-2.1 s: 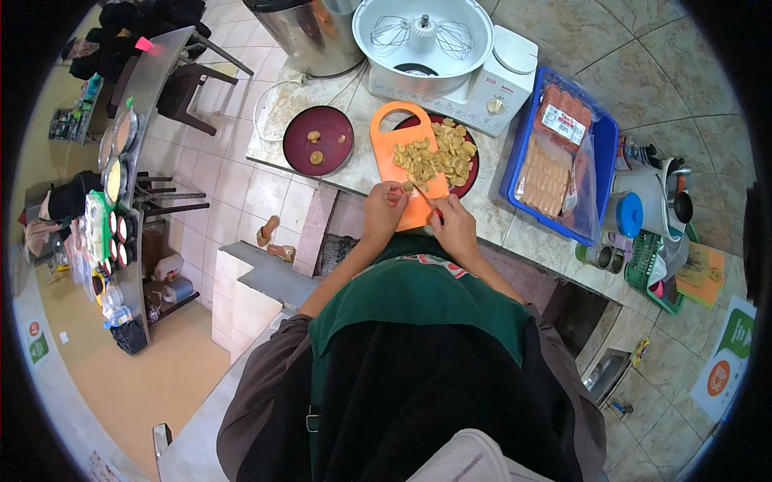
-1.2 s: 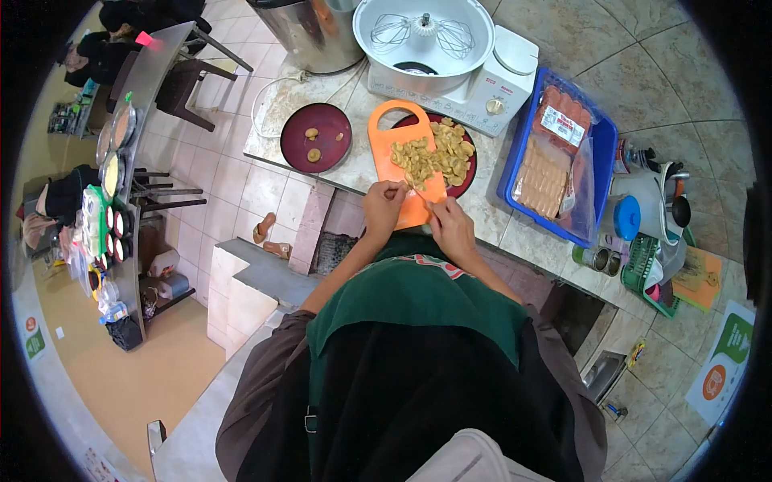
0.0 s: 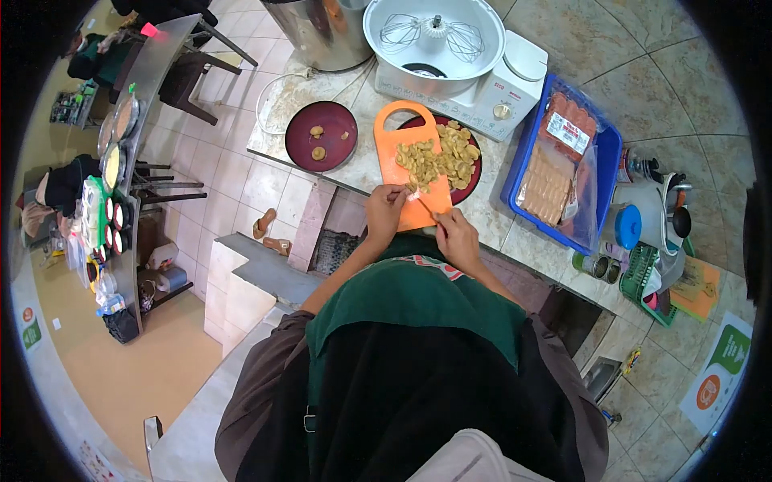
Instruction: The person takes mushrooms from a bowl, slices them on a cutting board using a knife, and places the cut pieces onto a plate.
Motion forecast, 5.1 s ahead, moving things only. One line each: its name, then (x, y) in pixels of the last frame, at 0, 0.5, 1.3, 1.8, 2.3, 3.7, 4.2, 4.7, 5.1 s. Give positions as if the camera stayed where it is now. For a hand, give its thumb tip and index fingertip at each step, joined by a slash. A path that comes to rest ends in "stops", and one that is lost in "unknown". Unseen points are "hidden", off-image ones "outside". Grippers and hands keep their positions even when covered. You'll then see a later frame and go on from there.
red-handled knife: (428, 210) (421, 199) (436, 206) (429, 185) (439, 203) (460, 218) (482, 216) (448, 213) (452, 211)
mushroom: (318, 153) (318, 153) hidden hidden (407, 193) (415, 193) stops
left hand: (405, 192)/(401, 190) (404, 193)/(401, 191) (332, 137)/(324, 136) (358, 149)/(347, 142) (420, 195)/(411, 192) (397, 191)/(393, 188) (303, 161)/(305, 157) (292, 143)/(294, 139) (288, 145)/(277, 130)
right hand: (440, 227)/(436, 214) (428, 211)/(422, 200) (443, 219)/(440, 207) (432, 198)/(431, 187) (444, 213)/(444, 203) (462, 221)/(460, 210) (480, 222)/(481, 225) (449, 227)/(452, 225) (451, 231)/(454, 223)

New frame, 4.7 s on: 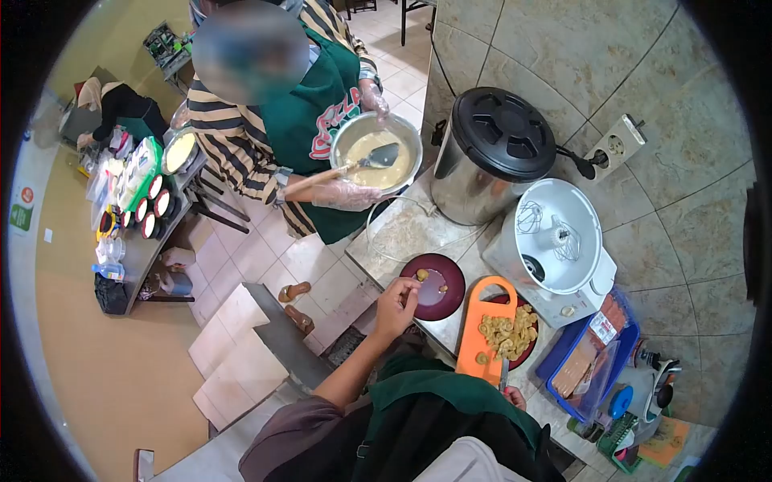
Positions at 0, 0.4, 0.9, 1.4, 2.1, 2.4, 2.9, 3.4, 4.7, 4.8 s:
red-handled knife: (503, 382) (508, 382) (516, 382) (514, 389) (508, 396) (507, 393) (497, 376) (492, 380) (491, 369) (489, 365)
left hand: (414, 290)/(417, 287) (417, 297)/(413, 278) (415, 240)/(369, 210) (463, 347)/(480, 331) (472, 391)/(471, 374) (468, 360)/(470, 348) (484, 359)/(479, 354) stops
right hand: (500, 392)/(503, 391) (502, 397)/(506, 391) (508, 394)/(511, 387) (506, 401)/(510, 395) (505, 406)/(504, 405) (505, 404)/(504, 407) (496, 385)/(501, 379) (491, 384)/(496, 379) (489, 380)/(493, 375) (487, 377)/(491, 372)

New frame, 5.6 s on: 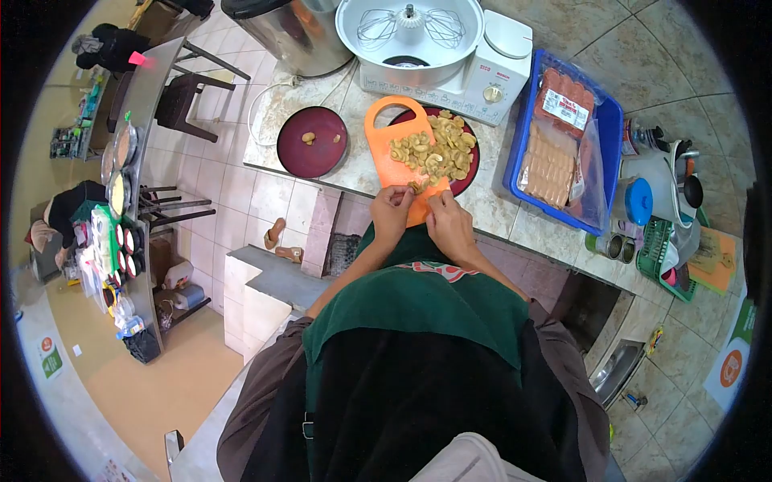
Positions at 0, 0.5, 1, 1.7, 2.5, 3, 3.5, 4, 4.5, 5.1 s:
red-handled knife: (427, 200) (438, 212) (431, 205) (426, 200) (439, 215) (434, 197) (432, 200) (429, 205) stops
mushroom: (309, 137) (309, 137) (309, 137) (309, 137) (309, 137) (305, 126) (348, 155) (400, 193) stops
left hand: (410, 189)/(409, 189) (410, 190)/(408, 190) (410, 191)/(409, 191) (410, 191)/(409, 191) (404, 182)/(404, 183) (314, 135)/(310, 130) (407, 188)/(400, 183) (410, 197)/(407, 184) stops
right hand: (432, 214)/(431, 203) (447, 229)/(447, 219) (435, 214)/(436, 207) (433, 211)/(434, 204) (450, 229)/(450, 221) (436, 204)/(438, 197) (439, 214)/(442, 208) (435, 219)/(439, 210) (438, 218)/(442, 211) (432, 219)/(435, 210)

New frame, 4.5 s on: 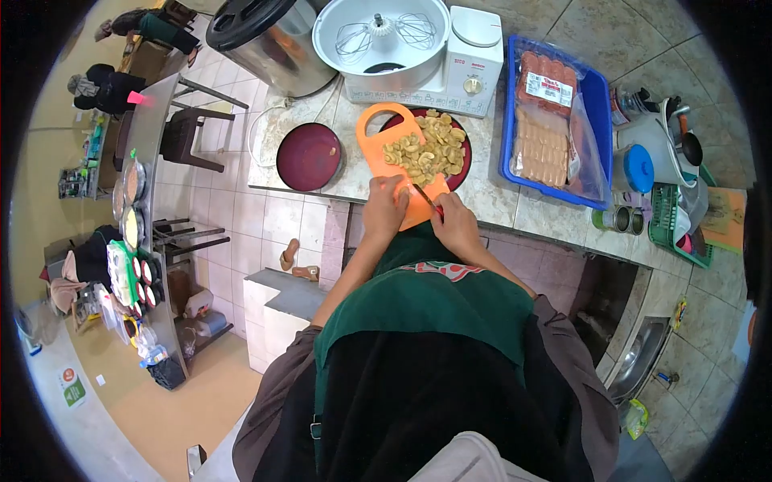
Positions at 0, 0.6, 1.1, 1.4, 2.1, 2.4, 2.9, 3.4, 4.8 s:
red-handled knife: (428, 201) (423, 201) (420, 200) (423, 202) (449, 190) (462, 193) (516, 222) (631, 231) (416, 190)
left hand: (407, 194)/(401, 186) (411, 196)/(401, 186) (411, 195)/(402, 185) (411, 196)/(403, 187) (418, 195)/(414, 189) (440, 202)/(434, 197) (490, 226)/(495, 219) (430, 182)/(432, 178) (400, 184)/(396, 185)
right hand: (437, 213)/(439, 206) (431, 216)/(433, 207) (429, 212)/(430, 205) (432, 217)/(432, 211) (448, 205)/(455, 198) (455, 206)/(460, 204) (500, 221)/(498, 218) (629, 218)/(629, 222) (426, 202)/(420, 189)

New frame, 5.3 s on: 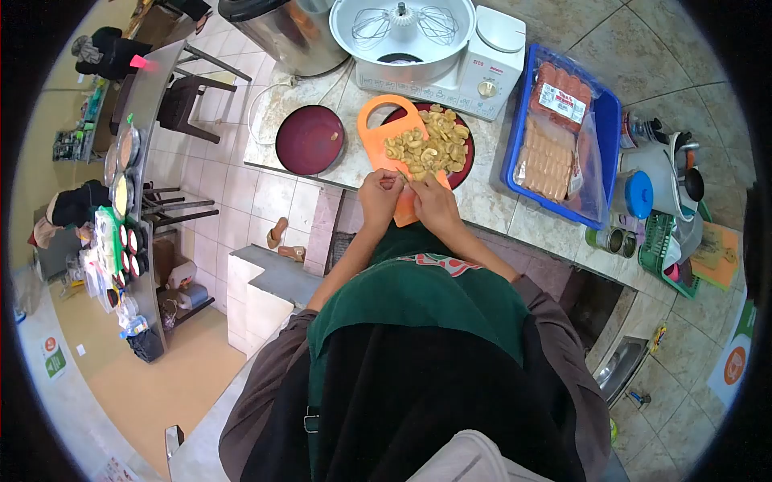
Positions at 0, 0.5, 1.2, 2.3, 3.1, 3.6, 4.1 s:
red-handled knife: (409, 182) (412, 186) (418, 194) (405, 186) (407, 186) (412, 198) (463, 200)
left hand: (401, 177)/(396, 176) (399, 176)/(394, 177) (398, 177)/(394, 178) (395, 179)/(392, 177) (394, 181)/(392, 179) (392, 179)/(390, 178) (397, 199)/(385, 198)
right hand: (418, 193)/(411, 181) (420, 203)/(416, 189) (430, 214)/(426, 200) (415, 201)/(410, 189) (417, 201)/(412, 191) (423, 210)/(419, 201) (461, 201)/(463, 189)

